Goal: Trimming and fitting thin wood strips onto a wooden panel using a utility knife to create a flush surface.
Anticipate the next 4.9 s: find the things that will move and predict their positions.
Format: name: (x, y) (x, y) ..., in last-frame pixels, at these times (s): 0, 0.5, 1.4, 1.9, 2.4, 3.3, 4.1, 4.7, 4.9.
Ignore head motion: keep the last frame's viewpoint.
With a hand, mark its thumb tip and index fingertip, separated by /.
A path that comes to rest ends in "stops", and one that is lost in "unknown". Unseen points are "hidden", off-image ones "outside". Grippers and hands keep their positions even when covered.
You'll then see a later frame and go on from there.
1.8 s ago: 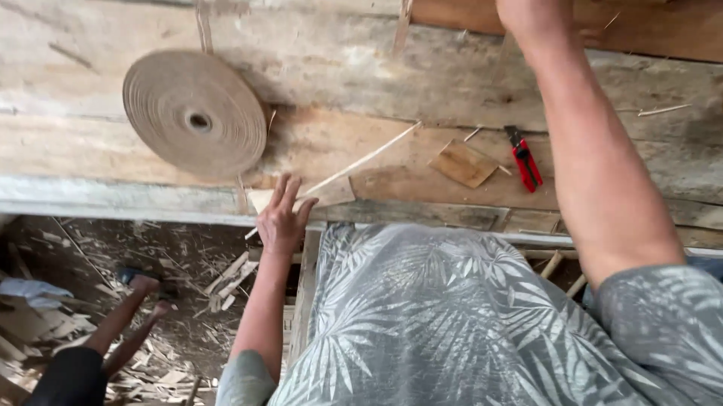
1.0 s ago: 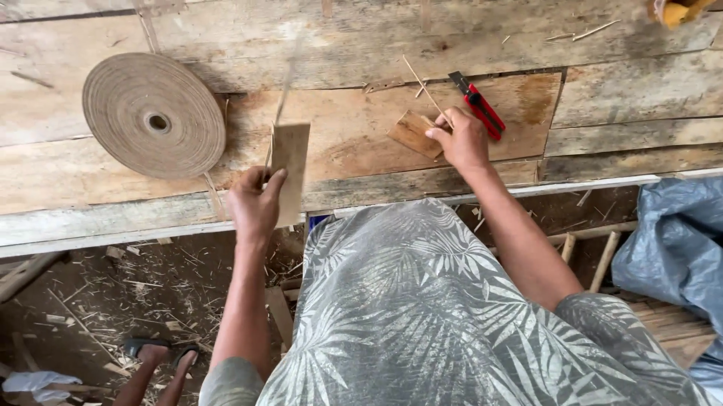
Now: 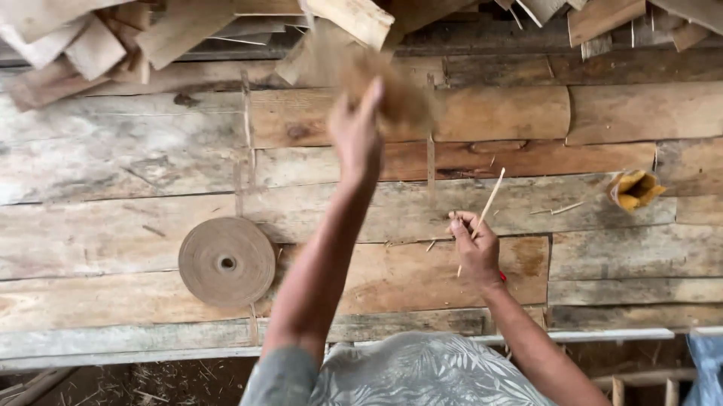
narrow flat wood strip: (481, 220) (454, 216) (558, 283) hidden hidden (463, 229) outside (579, 402) (601, 400)
long thin wood sliver: (316, 45) (365, 143) (525, 208) hidden hidden hidden hidden hidden hidden
long pale veneer offcut: (345, 70) (381, 72) (377, 69) (381, 79) hidden hidden hidden hidden hidden
small brown veneer offcut: (395, 99) (419, 109) (449, 121) (449, 121) (449, 121) (449, 121) (460, 123) hidden hidden
left hand: (383, 85)/(373, 111) (378, 159)/(391, 154) (382, 79)/(384, 85) (391, 93)/(392, 95) (374, 25)/(349, 29) (381, 57)/(383, 66) (435, 130)/(437, 127) unknown
right hand: (456, 220)/(452, 215) (441, 229)/(436, 224) (537, 281)/(533, 280) (563, 350)/(561, 352) unknown

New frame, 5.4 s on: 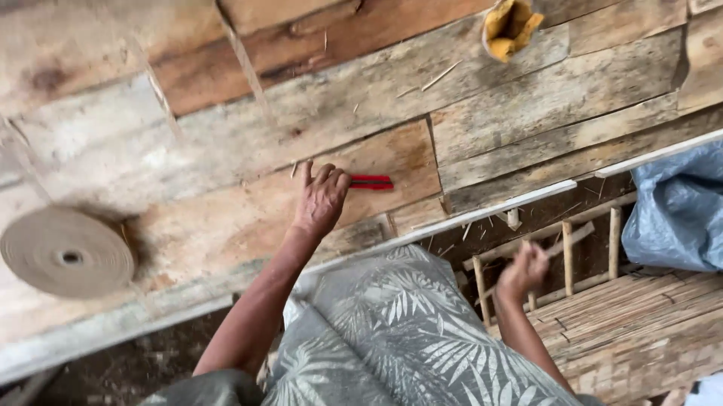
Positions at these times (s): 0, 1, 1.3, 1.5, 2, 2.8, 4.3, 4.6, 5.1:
red utility knife: (359, 182) (338, 217) stops
narrow flat wood strip: (556, 247) (359, 143) (361, 144) (357, 137) (361, 133) (338, 144) (369, 130) (365, 132) (355, 136)
left hand: (340, 186)/(344, 181) (303, 159)/(297, 156) (302, 153)/(306, 151) (303, 155)/(305, 158) (302, 155)/(299, 153) (249, 193)/(244, 187) (320, 148)/(313, 153) (318, 147)/(316, 149) (326, 148)/(318, 151)
right hand: (525, 245)/(529, 243) (412, 132)/(411, 115) (420, 131)/(416, 128) (416, 120)/(414, 116) (426, 113)/(426, 111) (424, 116)/(430, 112) (428, 112)/(429, 109) (421, 113)/(427, 112) (386, 132)/(390, 131)

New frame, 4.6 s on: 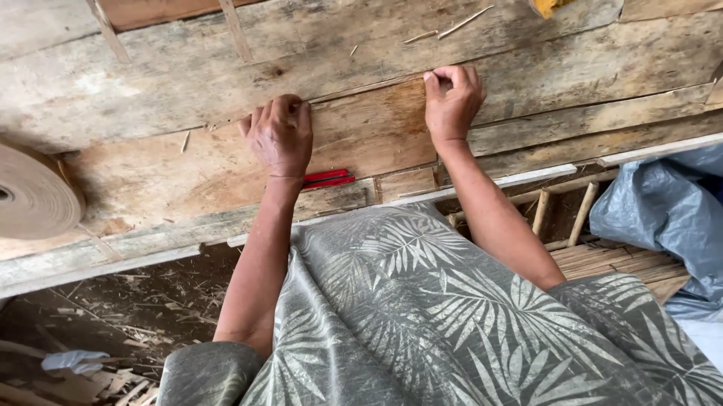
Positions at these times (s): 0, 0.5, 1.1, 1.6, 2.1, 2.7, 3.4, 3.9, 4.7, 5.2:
narrow flat wood strip: (361, 91) (348, 94) (346, 94) (364, 93) (370, 93) (372, 93) (366, 90) (353, 99) (341, 98) (344, 99)
left hand: (303, 104)/(301, 105) (312, 105)/(302, 108) (315, 97)/(322, 89) (328, 95)/(326, 90) (331, 103)/(325, 90) (330, 100)/(324, 101) (325, 104)/(325, 102) (313, 102)/(312, 101) (305, 110)/(307, 109) (305, 112)/(306, 108)
right hand: (430, 77)/(437, 78) (385, 93)/(391, 94) (364, 120)/(364, 92) (422, 100)/(437, 76) (434, 84)/(440, 81) (438, 80)/(440, 81) (434, 77)/(440, 80) (419, 87)/(421, 89) (363, 93)/(363, 91) (367, 94)/(366, 91)

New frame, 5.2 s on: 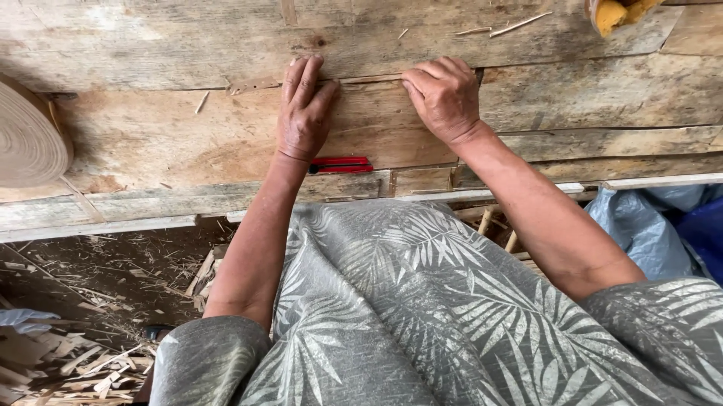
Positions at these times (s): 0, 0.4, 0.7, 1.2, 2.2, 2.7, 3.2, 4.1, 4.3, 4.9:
narrow flat wood strip: (378, 79) (362, 80) (353, 80) stops
left hand: (335, 87)/(336, 82) (286, 81)/(265, 73) (303, 87)/(256, 62) (295, 84)/(271, 69) (287, 91)/(283, 90) (288, 91)/(284, 90) (293, 91)/(290, 91) (284, 94)/(282, 96) (285, 92)/(285, 92) (225, 121)/(225, 112)

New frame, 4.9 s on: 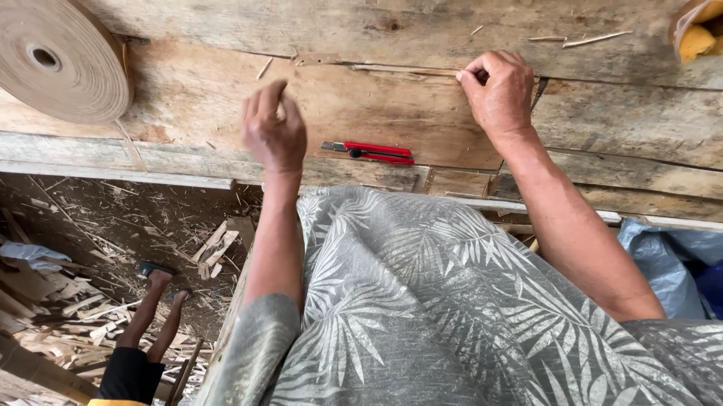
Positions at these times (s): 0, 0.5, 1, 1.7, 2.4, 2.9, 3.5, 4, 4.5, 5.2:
narrow flat wood strip: (410, 70) (413, 69) (445, 71) (466, 71) (430, 68) (429, 69) (444, 66) stops
left hand: (284, 89)/(287, 81) (363, 67)/(358, 69) (409, 92)/(428, 59) (423, 114)/(428, 70) (377, 87)/(355, 62) (365, 75)/(359, 63) (364, 71)/(357, 61) (365, 73)/(363, 64) (367, 71)/(366, 64) (376, 64)/(369, 66)
right hand: (457, 72)/(470, 79) (462, 72)/(472, 77) (461, 72)/(471, 76) (528, 101)/(537, 85) (486, 88)/(488, 77) (492, 81)/(487, 79) (541, 80)/(550, 75) (554, 82)/(556, 77) (549, 78)/(552, 77) (550, 84)/(548, 85)

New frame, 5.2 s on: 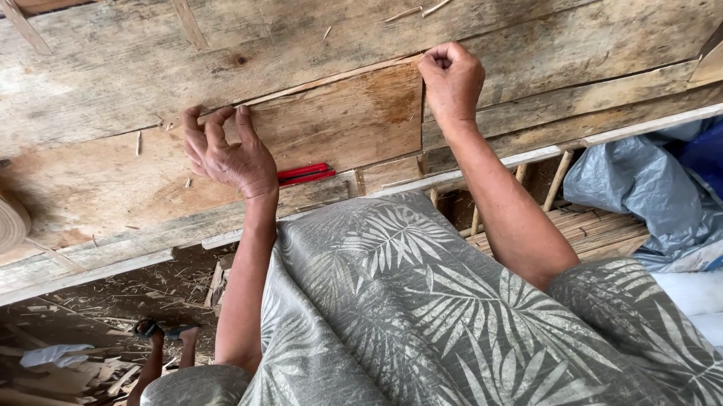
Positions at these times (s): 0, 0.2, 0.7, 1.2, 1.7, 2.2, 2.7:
narrow flat wood strip: (316, 83) (316, 87) (317, 87) (320, 88) (320, 85) (324, 86) (347, 78)
left hand: (242, 106)/(236, 111) (238, 110)/(232, 114) (230, 115)/(225, 120) (238, 106)/(233, 111) (242, 105)/(236, 108) (274, 95)/(276, 87) (351, 114)/(345, 79)

